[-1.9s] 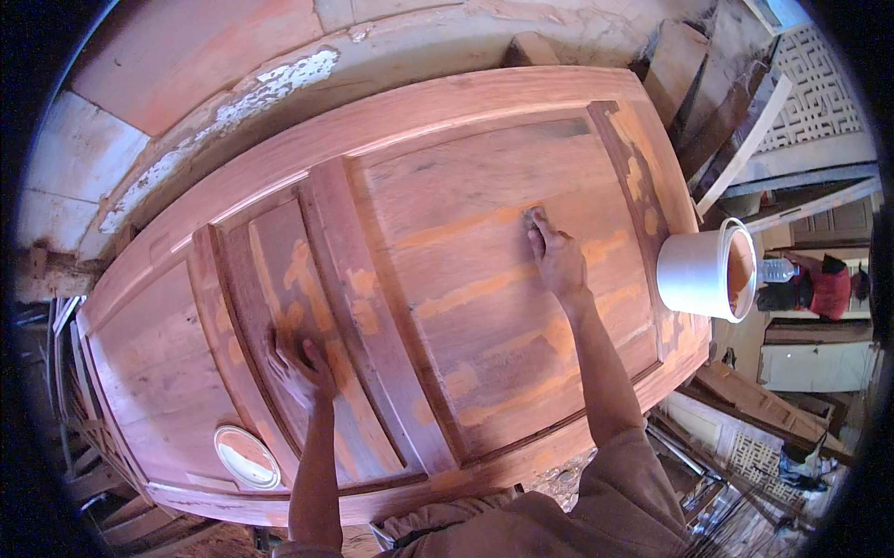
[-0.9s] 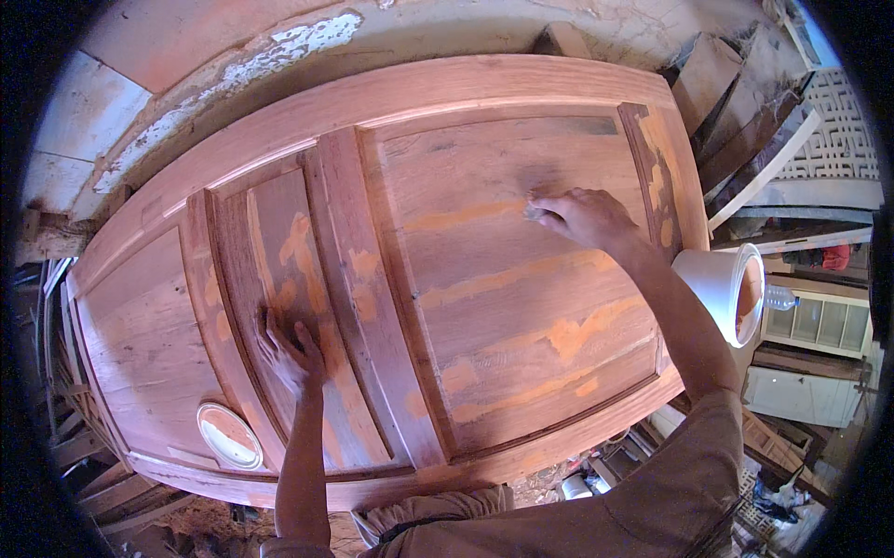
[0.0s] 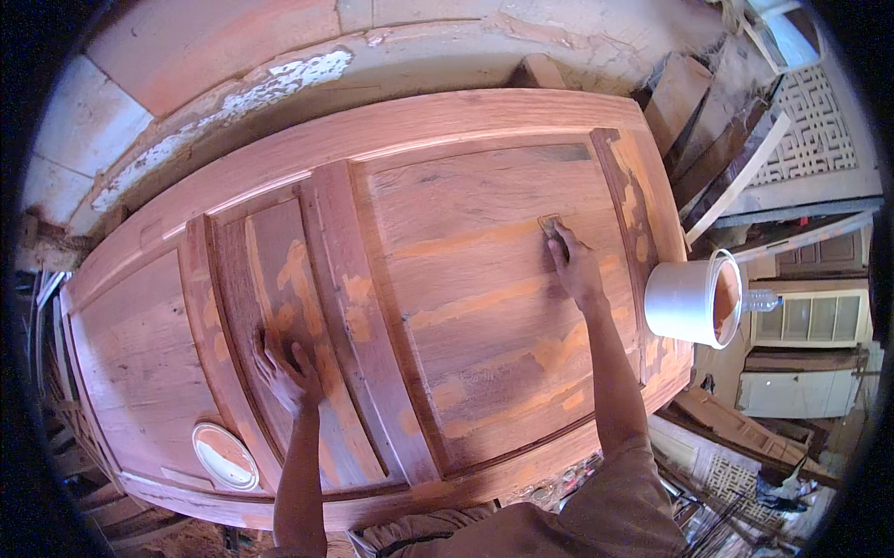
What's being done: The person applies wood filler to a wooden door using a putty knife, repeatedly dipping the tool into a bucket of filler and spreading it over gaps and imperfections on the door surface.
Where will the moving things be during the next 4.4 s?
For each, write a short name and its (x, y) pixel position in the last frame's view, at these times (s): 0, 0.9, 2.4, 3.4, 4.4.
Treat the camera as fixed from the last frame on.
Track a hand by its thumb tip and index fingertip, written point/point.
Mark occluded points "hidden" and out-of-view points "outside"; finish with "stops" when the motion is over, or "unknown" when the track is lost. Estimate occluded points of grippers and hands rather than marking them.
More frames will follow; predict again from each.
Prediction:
putty knife: (555, 236) (574, 236) (563, 241) (561, 491) (587, 234)
left hand: (293, 343)/(267, 330) (293, 342)/(269, 328) (302, 338)/(271, 326) (318, 333)/(286, 319) (377, 327)/(342, 316)
right hand: (555, 244)/(559, 223) (574, 239)/(580, 222) (547, 232)/(550, 247) (584, 484)/(567, 469) (587, 239)/(588, 219)

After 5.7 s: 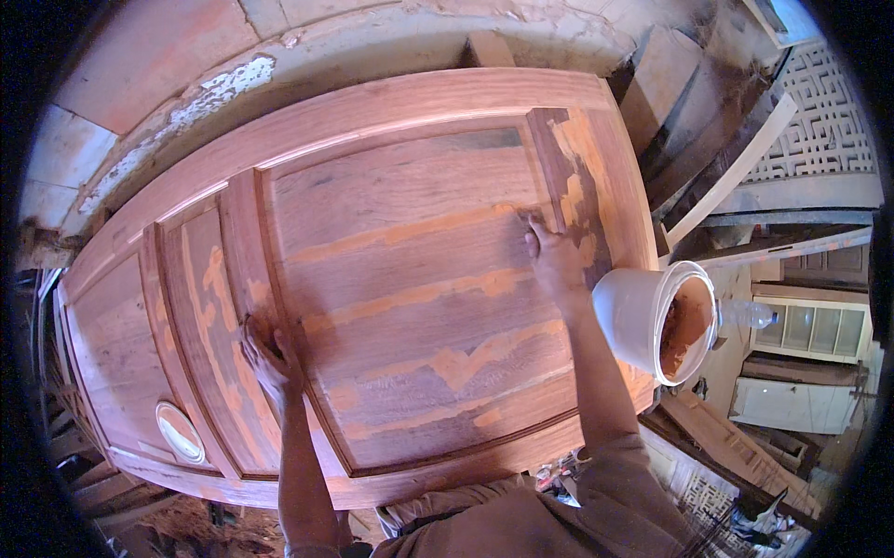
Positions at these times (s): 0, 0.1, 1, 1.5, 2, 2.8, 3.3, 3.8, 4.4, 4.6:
putty knife: (534, 229) (538, 232) (541, 230) (495, 222) (553, 220) (417, 293) (392, 236) (406, 251) (414, 231) (376, 217)
right hand: (532, 235)/(535, 217) (537, 233)/(540, 213) (539, 238)/(545, 220) (504, 232)/(496, 215) (554, 227)/(548, 215) (427, 263)/(408, 270) (393, 254)/(395, 220) (405, 258)/(407, 231) (412, 240)/(411, 223) (380, 218)/(379, 206)

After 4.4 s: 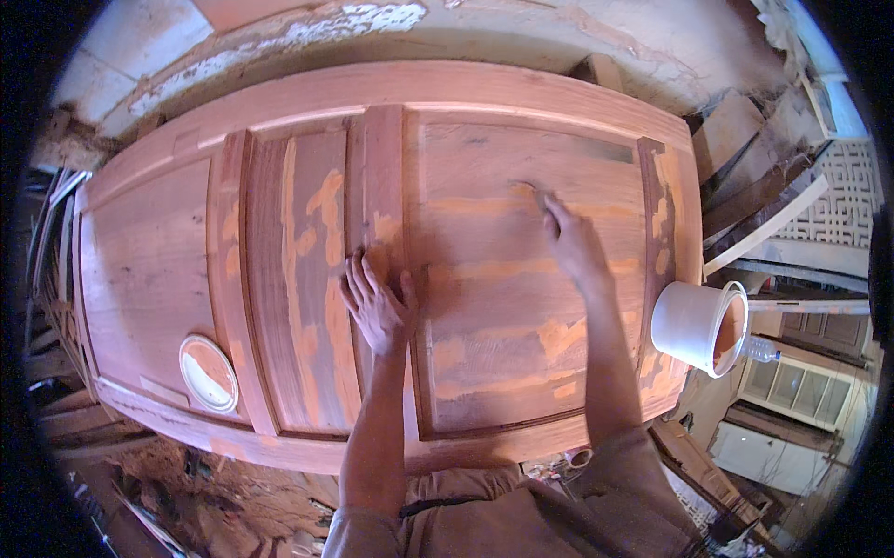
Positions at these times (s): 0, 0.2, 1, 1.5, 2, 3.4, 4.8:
putty knife: (548, 209) (517, 187) (617, 311) (528, 465) (518, 449) (527, 459) (726, 363)
left hand: (400, 273)/(359, 258) (401, 273)/(359, 256) (404, 270)/(357, 253) (389, 250)/(347, 232) (379, 237)/(338, 220) (400, 251)/(355, 234) (354, 249)/(333, 232)
right hand: (546, 216)/(543, 202) (525, 190)/(519, 179) (617, 294)/(605, 282) (528, 466)/(520, 467) (517, 448)/(513, 445) (530, 461)/(539, 461) (721, 387)/(732, 365)

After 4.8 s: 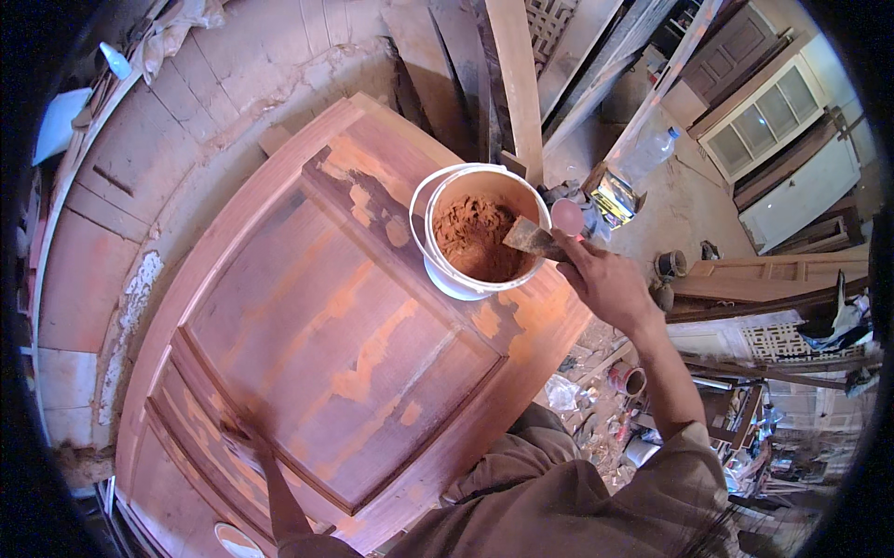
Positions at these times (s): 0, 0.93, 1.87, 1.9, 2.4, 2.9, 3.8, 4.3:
putty knife: (548, 246) (491, 256) (515, 233) (514, 233) (543, 256) (530, 262) (522, 267) (565, 273)
right hand: (574, 272)/(559, 238) (506, 247)/(512, 250) (536, 230)/(536, 219) (539, 231)/(539, 220) (556, 263)/(546, 272) (537, 281)/(540, 255) (552, 288)/(542, 264) (566, 277)/(567, 244)

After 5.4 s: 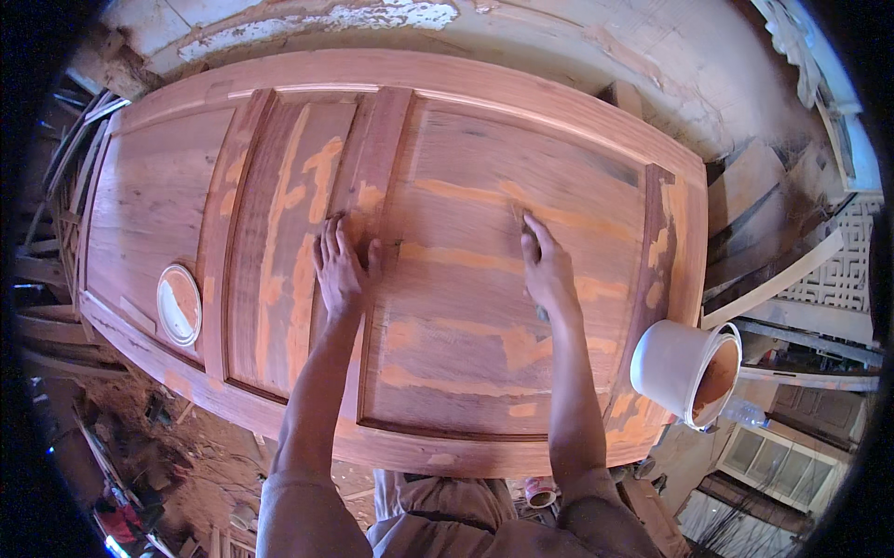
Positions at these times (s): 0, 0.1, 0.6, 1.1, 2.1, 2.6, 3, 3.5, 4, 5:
putty knife: (527, 234) (524, 209) (527, 192) (542, 206) (575, 221) (510, 179) (588, 206) (555, 202) (547, 191) (586, 217)
right hand: (526, 236)/(527, 221) (523, 213)/(526, 195) (525, 201)/(527, 191) (536, 217)/(538, 200) (574, 226)/(577, 209) (518, 182)/(506, 179) (592, 208)/(583, 205) (554, 204)/(555, 187) (546, 202)/(545, 189) (580, 227)/(584, 208)

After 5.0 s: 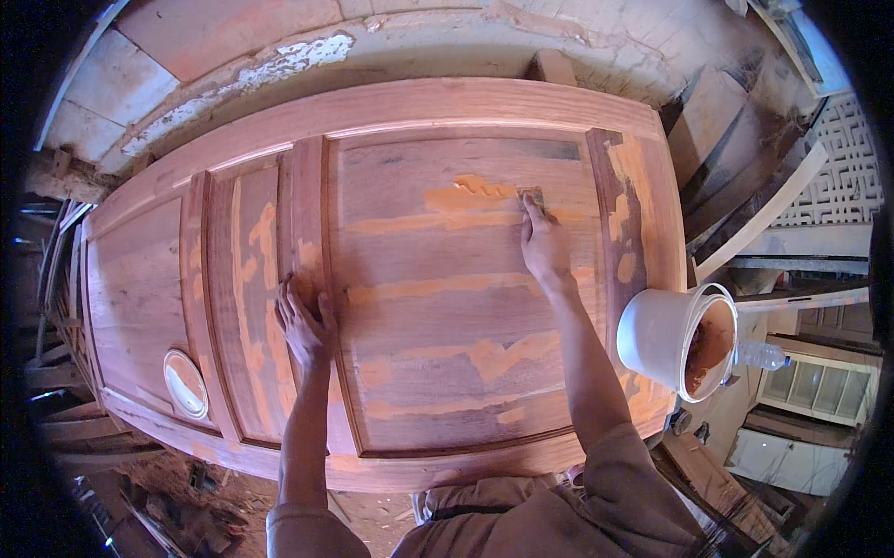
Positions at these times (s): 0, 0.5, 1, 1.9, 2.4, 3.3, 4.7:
putty knife: (531, 206) (550, 218) (472, 178) (522, 219) (520, 216) (537, 223) (567, 214)
right hand: (527, 219)/(527, 198) (547, 222)/(546, 201) (471, 183)/(465, 180) (519, 229)/(517, 211) (515, 230)/(515, 212) (538, 235)/(533, 221) (565, 221)/(568, 204)

